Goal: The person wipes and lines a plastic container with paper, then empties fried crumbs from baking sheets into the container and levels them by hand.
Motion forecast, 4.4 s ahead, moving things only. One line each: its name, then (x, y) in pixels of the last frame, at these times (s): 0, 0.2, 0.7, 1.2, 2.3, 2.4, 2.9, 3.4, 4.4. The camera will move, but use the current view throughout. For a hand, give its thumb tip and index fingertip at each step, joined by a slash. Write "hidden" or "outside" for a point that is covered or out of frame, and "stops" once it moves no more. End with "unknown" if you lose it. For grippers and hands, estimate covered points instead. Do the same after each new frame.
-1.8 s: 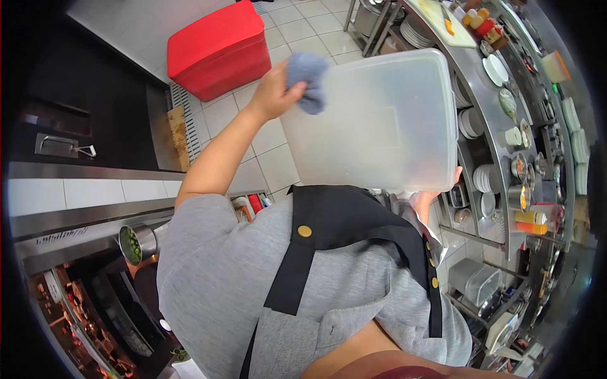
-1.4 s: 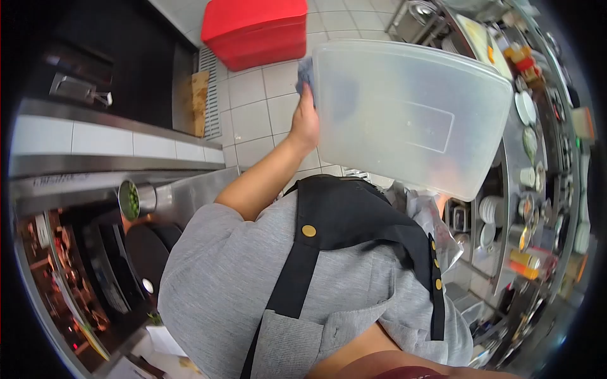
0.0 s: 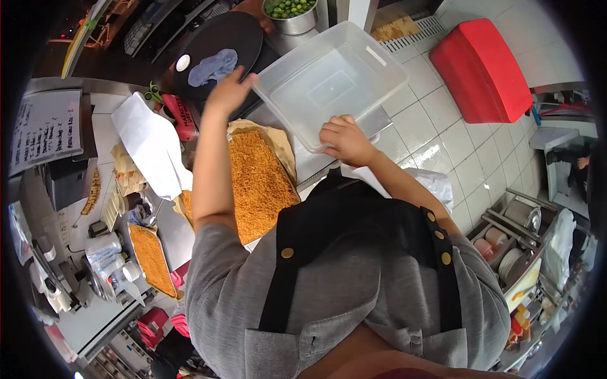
clear plastic container: (330, 83) (332, 85) (321, 108) stops
white paper sheet with printed back: (413, 187) (419, 176) (447, 168) (486, 160) (522, 125) (524, 123) (535, 120) (537, 109) (485, 72)
left hand: (255, 76)/(240, 67) (277, 105)/(255, 74) (277, 111)/(259, 78) (474, 152)/(483, 155) (529, 114)/(534, 80) (524, 104)/(528, 67) (516, 146)/(537, 118) (541, 53)/(544, 34) (435, 7)/outside
right hand: (323, 154)/(326, 143) (323, 156)/(322, 146) (405, 159)/(406, 165) (472, 137)/(458, 123) (525, 88)/(524, 79) (533, 92)/(523, 79) (536, 108)/(534, 86) (514, 126)/(533, 118) (536, 79)/(540, 73)

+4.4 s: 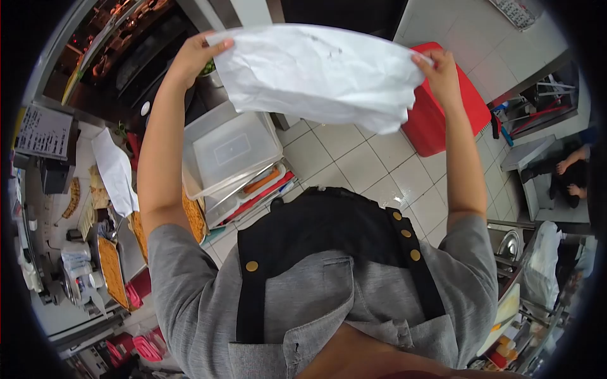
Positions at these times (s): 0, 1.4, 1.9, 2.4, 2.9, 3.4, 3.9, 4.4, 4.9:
white paper sheet with printed back: (318, 76) (214, 138) (210, 146) (216, 142) (216, 141) (220, 146) stops
left hand: (233, 43)/(228, 39) (172, 180)/(173, 170) (179, 188)/(178, 178) (235, 154)/(227, 133) (214, 155)/(214, 140) (214, 183)/(202, 147) (202, 174)/(198, 140) (208, 176)/(209, 144) (202, 168)/(204, 152)
right hand: (413, 58)/(425, 51) (267, 124)/(257, 99) (267, 128)/(256, 102) (263, 133)/(251, 103) (250, 121)/(234, 108) (255, 159)/(237, 146) (249, 144)/(227, 120) (244, 141)/(234, 130) (249, 134)/(243, 123)

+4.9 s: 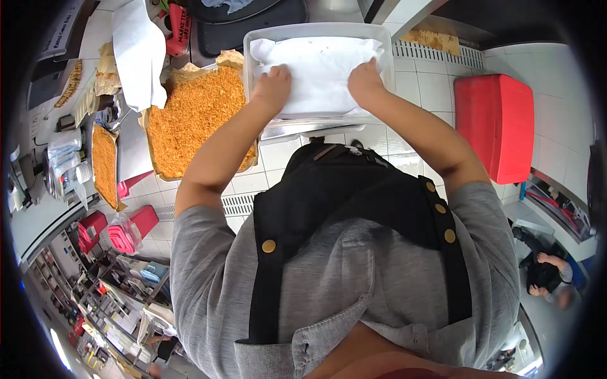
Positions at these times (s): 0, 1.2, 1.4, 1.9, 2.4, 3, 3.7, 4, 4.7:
left hand: (280, 88)/(288, 67) (305, 88)/(305, 56) (298, 79)/(279, 43) (289, 80)/(278, 55) (270, 107)/(277, 98) (261, 108)/(273, 106) (270, 74)/(271, 66) (262, 108)/(267, 103) (255, 105)/(262, 102)
right hand: (361, 80)/(358, 61) (330, 86)/(331, 70) (332, 81)/(343, 44) (336, 82)/(352, 38) (341, 93)/(326, 50) (332, 77)/(314, 59) (280, 100)/(282, 89) (283, 92)/(284, 83) (284, 98)/(280, 106)

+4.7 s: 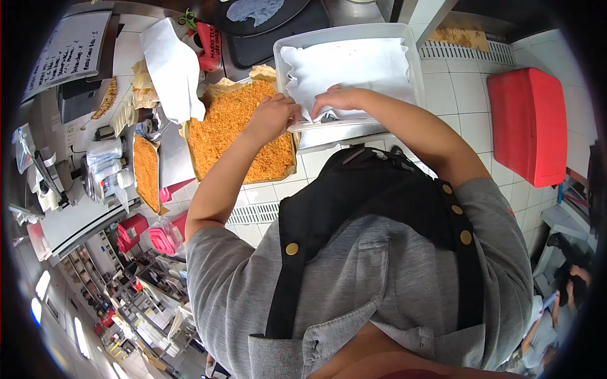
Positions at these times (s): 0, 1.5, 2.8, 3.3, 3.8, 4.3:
white paper sheet with printed back: (349, 74) (343, 82) (347, 82) (344, 80) (345, 88) (346, 88)
left hand: (289, 117)/(295, 113) (305, 79)/(299, 63) (338, 110)/(332, 67) (326, 136)/(326, 127) (330, 117)/(323, 81) (312, 132)/(318, 71)
right hand: (317, 108)/(314, 116) (381, 74)/(370, 50) (369, 135)/(371, 125) (384, 125)/(383, 124) (356, 101)/(358, 87) (402, 101)/(374, 60)

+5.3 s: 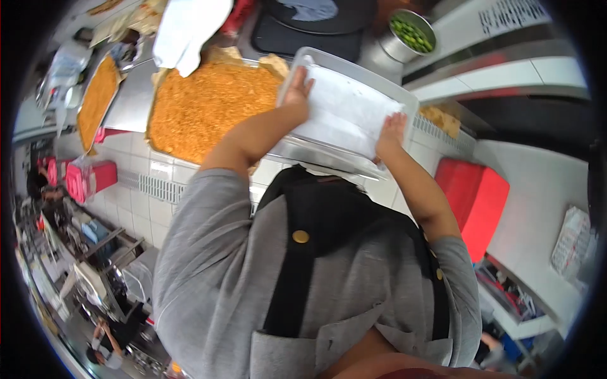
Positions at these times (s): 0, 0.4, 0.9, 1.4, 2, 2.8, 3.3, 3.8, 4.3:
clear plastic container: (345, 111) (344, 115) (361, 119) (173, 120) (104, 119) (116, 107) (121, 106) stops
white paper sheet with printed back: (347, 111) (124, 104) stops
white paper sheet: (190, 28) (190, 28) (190, 28) (190, 28) (179, 18) (185, 45) (227, 139) (340, 221) (389, 237)
left hand: (292, 99)/(306, 79) (295, 136)/(287, 117) (232, 193)/(226, 188) (165, 186)/(160, 167) (88, 158)/(103, 145) (122, 120)/(137, 120) (162, 169)/(217, 111) (349, 211)/(371, 185) (393, 228)/(416, 210)
right hand: (384, 152)/(390, 116) (396, 148)/(424, 133) (411, 162)/(407, 151) (245, 149)/(254, 114) (180, 34)/(196, 30) (210, 87)/(210, 77) (259, 194)/(317, 153) (365, 205)/(365, 183) (384, 247)/(390, 237)

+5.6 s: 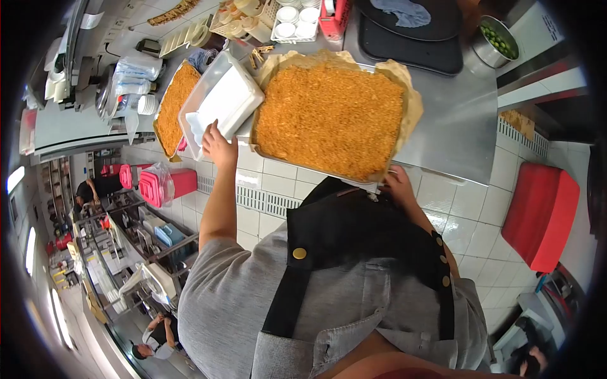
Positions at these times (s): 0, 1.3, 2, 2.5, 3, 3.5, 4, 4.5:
clear plastic container: (220, 104) (235, 92) (242, 92) stops
large baking sheet of crumbs: (330, 118) (378, 125) (380, 129) (379, 130) (380, 126) stops
left hand: (232, 136)/(212, 123) (262, 93)/(254, 79) (289, 140)/(297, 146) (287, 140)/(287, 145) (287, 127)/(287, 133) (299, 113)/(295, 116) (309, 137)/(320, 122) (312, 126)/(313, 122)
right hand: (383, 175)/(383, 166) (442, 186)/(437, 183) (442, 184)/(435, 177) (445, 180)/(445, 185) (442, 183)/(440, 184) (428, 201)/(442, 180) (431, 196)/(432, 190) (437, 183)/(439, 182)

